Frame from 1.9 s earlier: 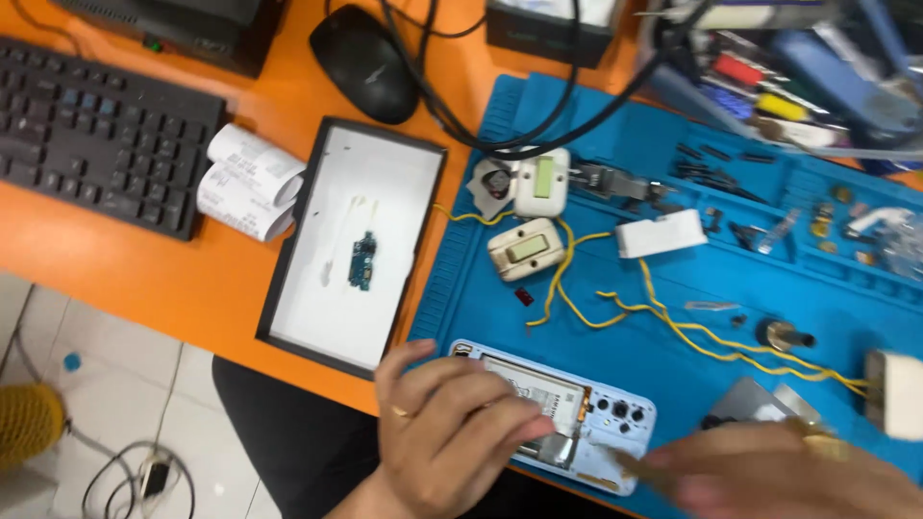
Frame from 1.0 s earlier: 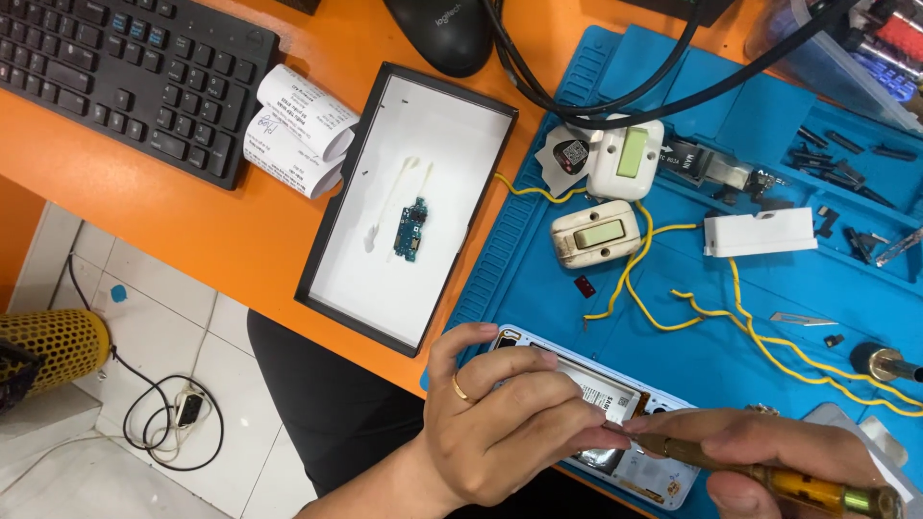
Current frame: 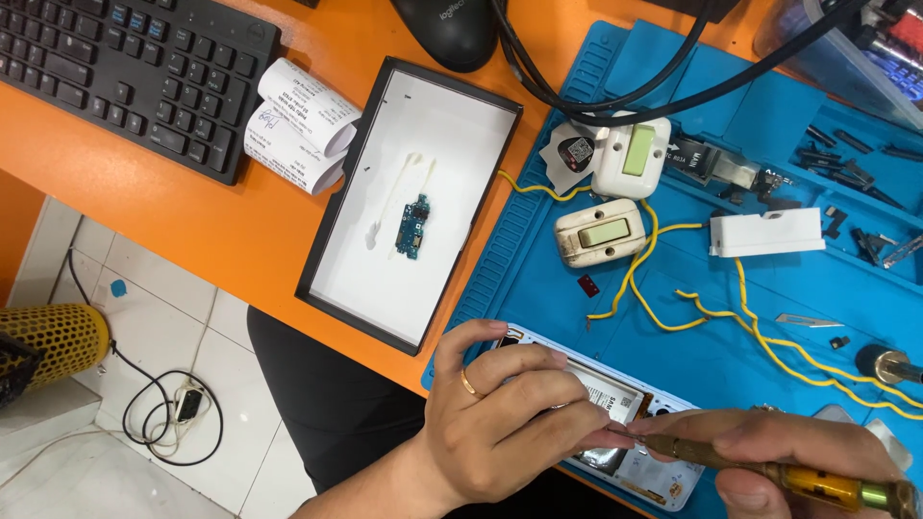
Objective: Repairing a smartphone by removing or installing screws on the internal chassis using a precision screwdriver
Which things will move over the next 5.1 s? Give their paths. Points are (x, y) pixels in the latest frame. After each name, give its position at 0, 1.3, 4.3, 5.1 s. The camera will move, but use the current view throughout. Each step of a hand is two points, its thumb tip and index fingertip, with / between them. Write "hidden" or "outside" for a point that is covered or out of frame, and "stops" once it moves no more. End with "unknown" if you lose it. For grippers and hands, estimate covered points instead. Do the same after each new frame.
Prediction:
yellow and brass precision screwdriver: (772, 470) (739, 465) (788, 419) (686, 395)
left hand: (626, 438)/(594, 420) (432, 388)/(444, 366) (414, 400)/(414, 388) outside/(367, 346)
right hand: (725, 467)/(703, 432) (698, 438)/(646, 440) (804, 508)/(799, 457) (667, 429)/(671, 381)

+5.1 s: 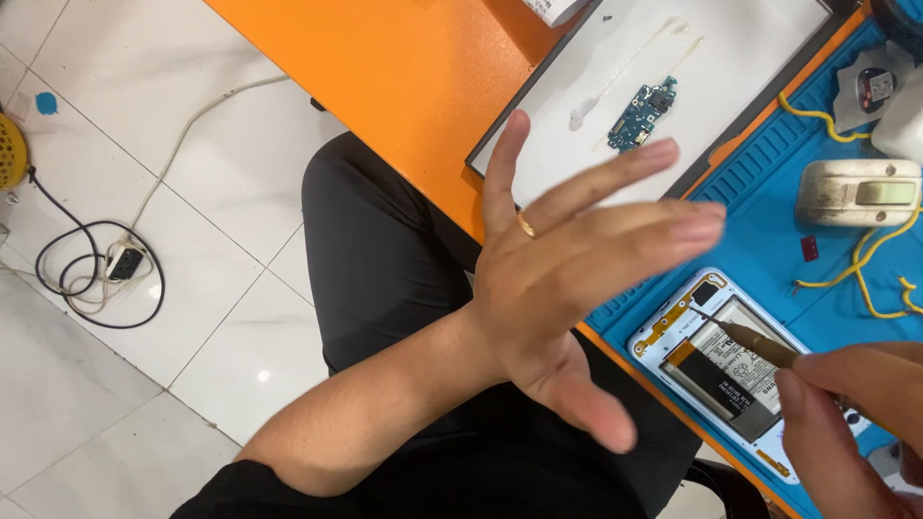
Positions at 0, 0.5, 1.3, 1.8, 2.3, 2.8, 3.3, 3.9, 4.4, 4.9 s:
yellow and brass precision screwdriver: (815, 375) (810, 371) (808, 363) (812, 359) (888, 368) outside (872, 407) (880, 423) (876, 413) (843, 362)
left hand: (615, 465)/(703, 243) (592, 463)/(657, 257) (592, 457)/(656, 256) (607, 447)/(663, 259) (712, 511)/(726, 335) (741, 510)/(728, 333) (742, 364)/(745, 349) (741, 350)/(710, 355) (744, 391)/(744, 289) (752, 393)/(704, 285)
right hand: (785, 402)/(793, 358) (764, 372)/(773, 352) (758, 367)/(784, 322) (757, 366)/(805, 379) unknown

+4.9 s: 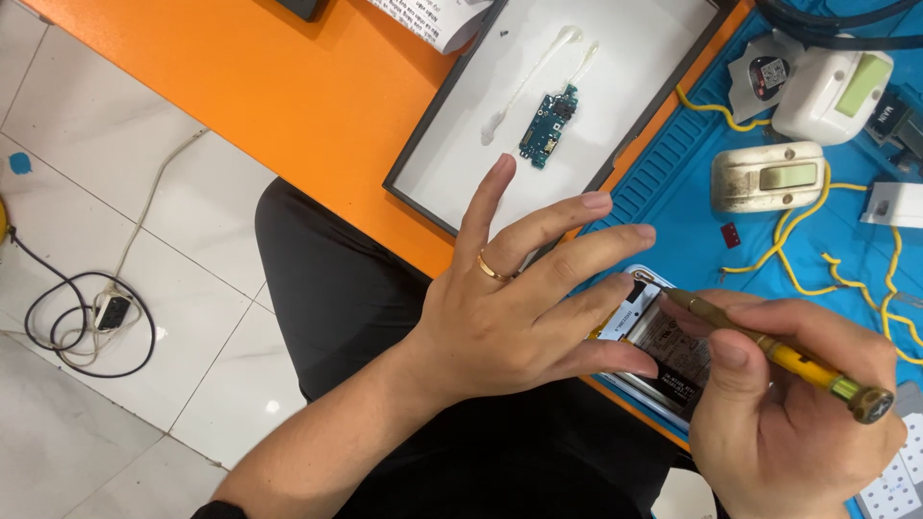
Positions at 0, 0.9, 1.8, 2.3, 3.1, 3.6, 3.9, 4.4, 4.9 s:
yellow and brass precision screwdriver: (764, 343) (737, 296) (770, 268) (768, 148) outside (649, 56) (767, 169) (860, 386) (828, 408)
tiny dark screw: (505, 32) (505, 32) (505, 32) (505, 32) (505, 32) (503, 48) (601, 122) (699, 319) (665, 340)
left hand: (671, 384)/(622, 283) (651, 384)/(606, 317) (634, 374)/(579, 331) (627, 396)/(573, 347) (629, 402)/(572, 346) (631, 392)/(577, 349) (627, 402)/(580, 345) (714, 424)/(664, 312) (732, 372)/(706, 328)
right hand: (734, 325)/(749, 312) (703, 292)/(795, 337) (715, 276)/(712, 277) (770, 38)/(761, 15) outside (584, 56)/(591, 34) (713, 180)/(739, 124) (834, 391)/(835, 356) (773, 416)/(770, 361)

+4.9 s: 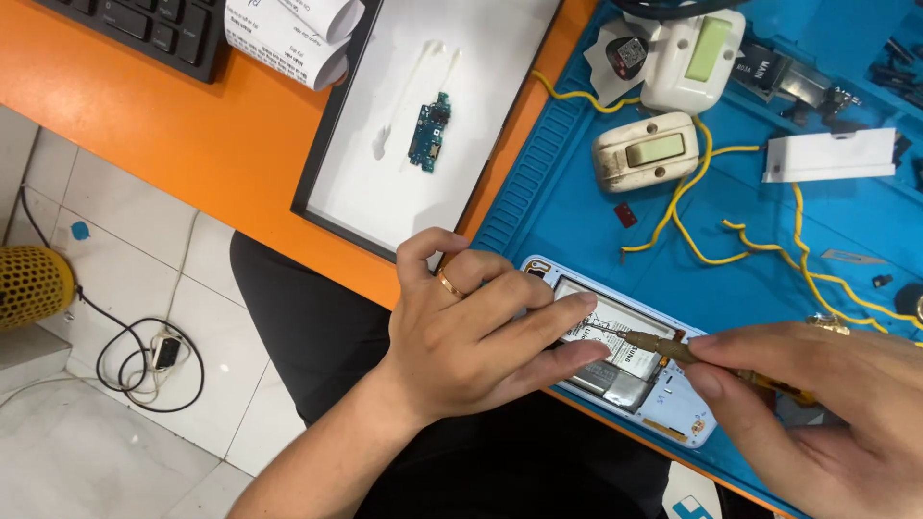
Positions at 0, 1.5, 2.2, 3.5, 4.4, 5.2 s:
yellow and brass precision screwdriver: (750, 375) (791, 362) (673, 322) (621, 283) (598, 287) (771, 317)
left hand: (608, 345)/(579, 305) (563, 325)/(562, 319) (452, 364)/(491, 346) (456, 368)/(494, 349) (483, 386)/(513, 364) (556, 353)/(548, 341)
right hand: (696, 388)/(693, 333) (750, 370)/(770, 325) (650, 340)/(651, 311) (606, 298)/(709, 314) (595, 297)/(697, 322) (706, 322)/(713, 271)

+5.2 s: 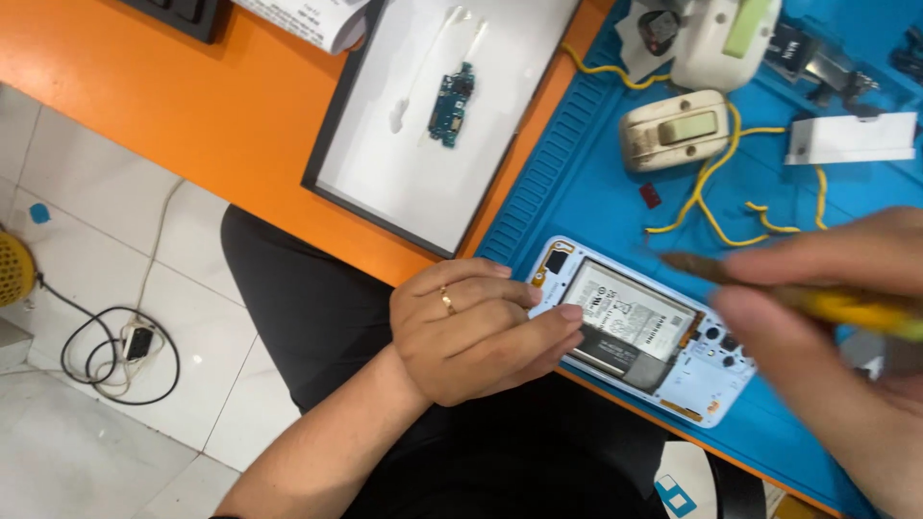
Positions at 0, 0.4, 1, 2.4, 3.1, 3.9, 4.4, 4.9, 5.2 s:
yellow and brass precision screwdriver: (793, 294) (758, 357) (740, 366) (905, 469) (838, 500) (820, 484) (826, 478) (846, 507) (823, 493)
left hand: (578, 332)/(571, 319) (585, 333)/(573, 313) (589, 340)/(570, 311) (550, 344)/(548, 337) (566, 320)/(557, 312) (572, 319)/(567, 308) (576, 317)/(571, 303) (677, 402)/(667, 392) (695, 415)/(663, 415)
right hand: (726, 300)/(735, 249) (753, 351)/(743, 323) (717, 360)/(726, 324) (864, 482)/(836, 458) (832, 484)/(838, 478) outside/(792, 501) (801, 518)/(830, 439) outside/(819, 515) outside/(796, 468)

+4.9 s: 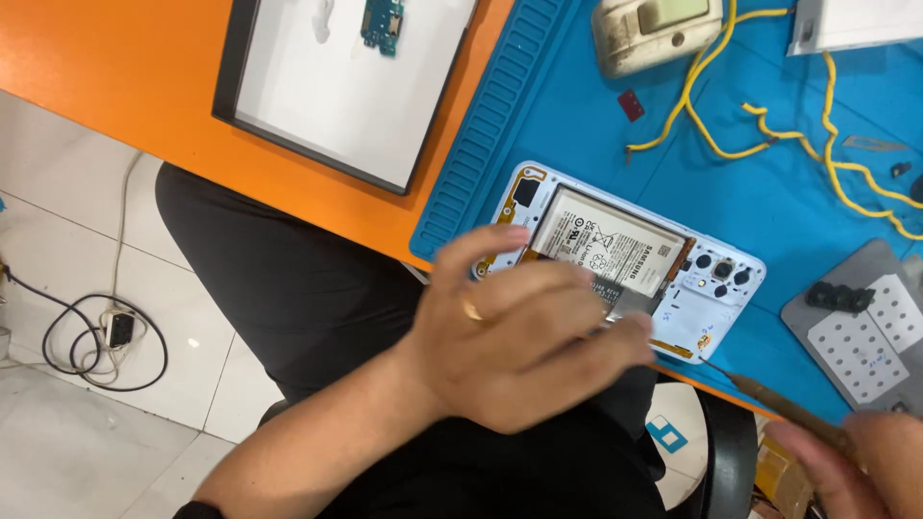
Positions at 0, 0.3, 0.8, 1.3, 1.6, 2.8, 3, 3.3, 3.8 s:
yellow and brass precision screwdriver: (829, 432) (807, 422) (768, 457) (762, 449) (773, 440) (811, 407) (819, 407) (829, 408) (757, 492)
left hand: (649, 340)/(639, 331) (671, 353)/(637, 357) (674, 377)/(624, 367) (673, 389)/(626, 375) (686, 429)/(653, 355) (649, 386)/(644, 333) (649, 376)/(642, 330) (639, 386)/(632, 340) (609, 419)/(603, 388)
right hand: (774, 448)/(802, 442) (780, 461)/(781, 399) outside/(748, 456) outside/(731, 456) (741, 460)/(760, 471) (784, 433)/(811, 410) unknown

